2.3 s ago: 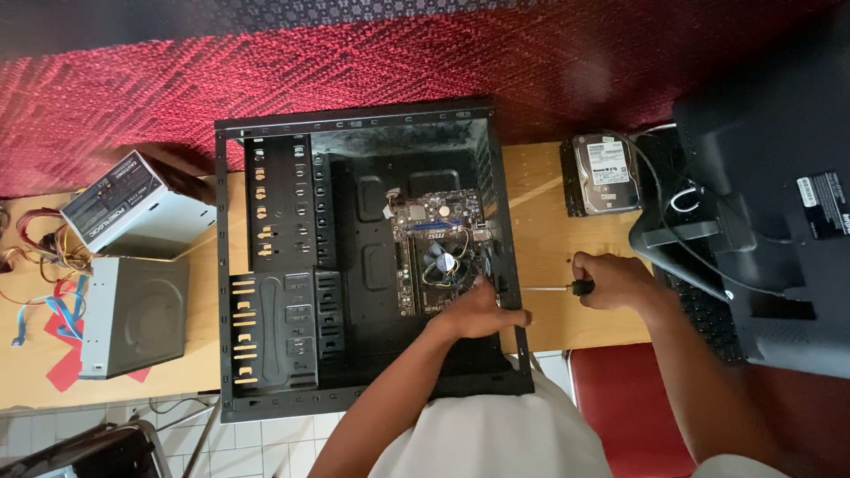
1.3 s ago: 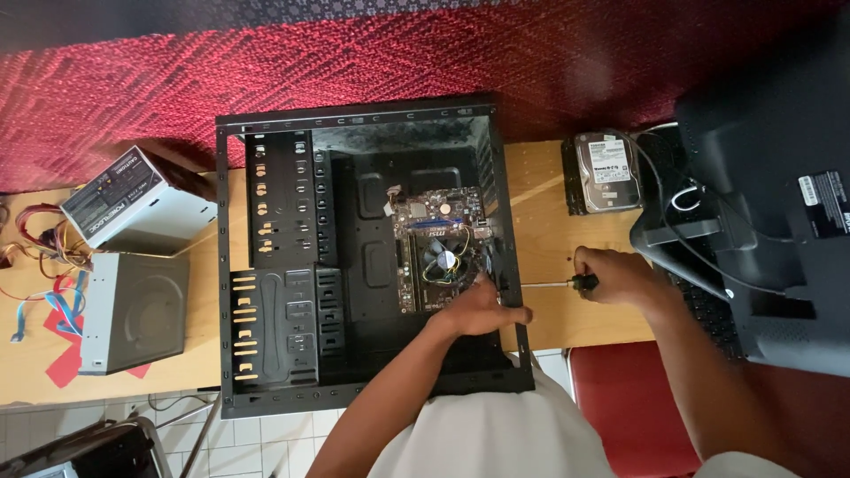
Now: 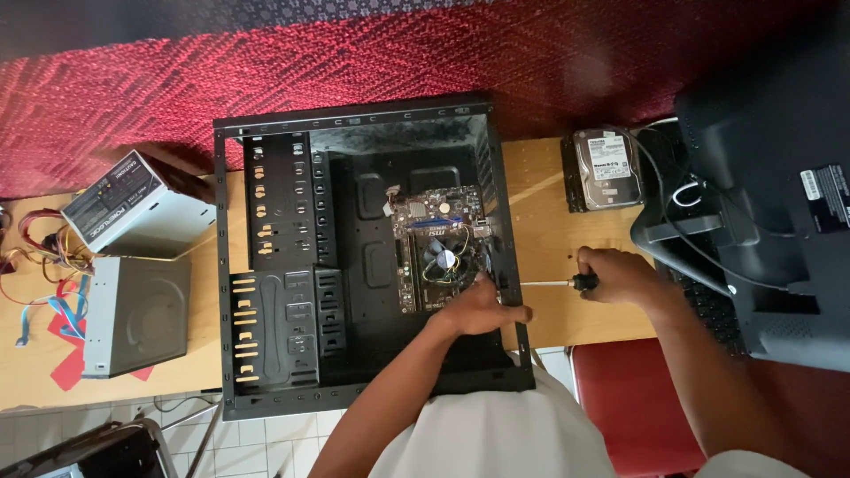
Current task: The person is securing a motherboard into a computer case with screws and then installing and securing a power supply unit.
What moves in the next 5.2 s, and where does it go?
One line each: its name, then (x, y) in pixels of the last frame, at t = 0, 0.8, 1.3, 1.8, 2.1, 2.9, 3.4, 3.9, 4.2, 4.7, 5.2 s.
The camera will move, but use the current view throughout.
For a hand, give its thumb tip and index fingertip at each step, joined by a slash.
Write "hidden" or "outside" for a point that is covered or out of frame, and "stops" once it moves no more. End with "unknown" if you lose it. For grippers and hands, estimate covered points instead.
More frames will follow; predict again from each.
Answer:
screwdriver with black and green handle: (568, 283) (569, 282) (568, 283) (567, 281) (568, 284) (524, 357) (401, 380) (440, 411) (567, 385) (638, 288) (621, 276)
left hand: (543, 318)/(481, 276) (545, 317)/(482, 278) (544, 316)/(481, 277) (545, 320)/(480, 279) (548, 318)/(485, 279) (407, 342)/(421, 326) (334, 369)/(377, 343) (433, 381)/(425, 334) (437, 363)/(438, 332) (407, 342)/(415, 356) (286, 293)/(269, 261)
right hand: (582, 295)/(584, 274) (582, 300)/(576, 268) (589, 297)/(582, 275) (590, 299)/(581, 271) (592, 296)/(582, 279) (506, 371)/(525, 365) (399, 381)/(403, 374) (466, 422)/(438, 389) (555, 370)/(550, 373) (611, 299)/(623, 304) (603, 290)/(610, 284)

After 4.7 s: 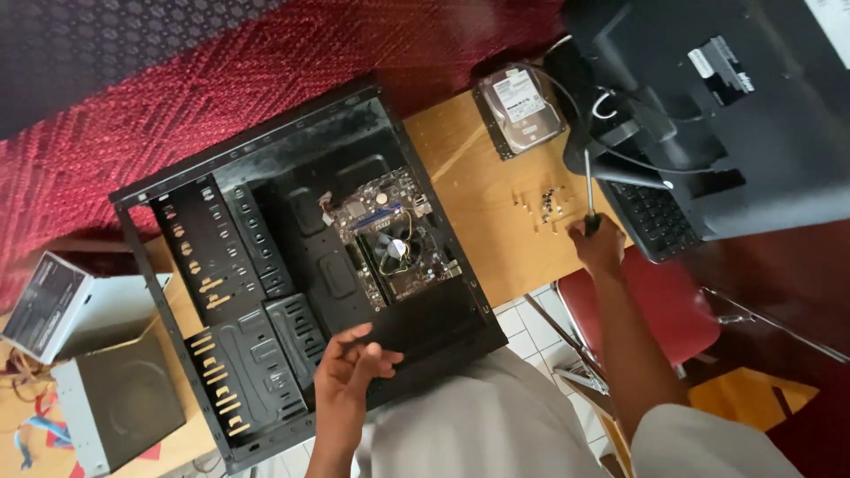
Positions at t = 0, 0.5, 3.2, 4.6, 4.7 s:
screwdriver with black and green handle: (591, 210) (568, 206) hidden hidden hidden
open black computer case: (307, 268) (307, 268) (307, 268) (349, 257) (364, 249)
left hand: (372, 345)/(386, 354) (236, 342)/(208, 318) outside (259, 372)/(193, 357) (231, 375)/(176, 371)
right hand: (570, 229)/(583, 230) (556, 225)/(561, 217) (514, 415)/(514, 439) (460, 240)/(474, 232) (462, 240)/(476, 231)

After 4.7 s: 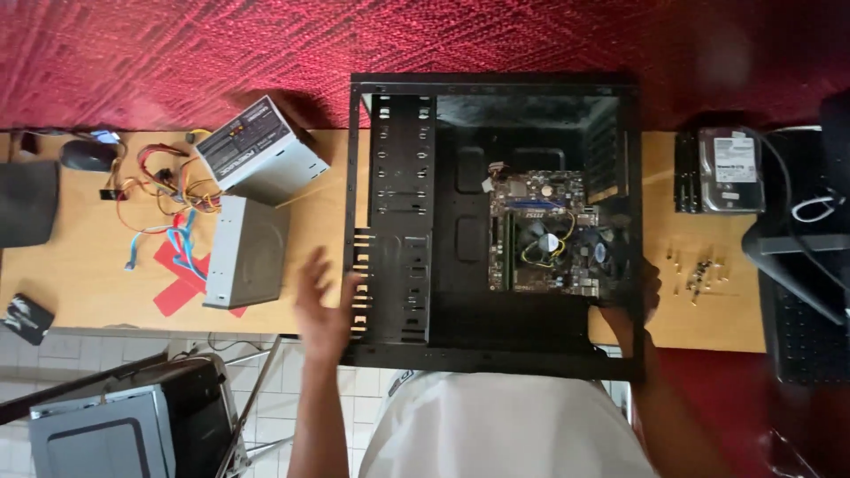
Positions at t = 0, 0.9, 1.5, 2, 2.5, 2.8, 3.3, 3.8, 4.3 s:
grey power supply unit with cables: (262, 153) (262, 153) (262, 153) (267, 146) (202, 125) (100, 113) (17, 62) (397, 67) (648, 234)
left hand: (362, 276)/(319, 248) (256, 292)/(216, 284) (149, 321)/(128, 313) (274, 174)/(228, 111) (194, 164)/(154, 99) (92, 195)/(21, 65) outside (73, 97)/(158, 32) (228, 79)/outside
right hand: (594, 262)/(610, 261) (608, 268)/(625, 260) (599, 272)/(613, 254) (610, 283)/(627, 260) (712, 205)/(747, 183) (276, 214)/(236, 4) (168, 130)/outside (514, 145)/outside (698, 313)/(789, 136)

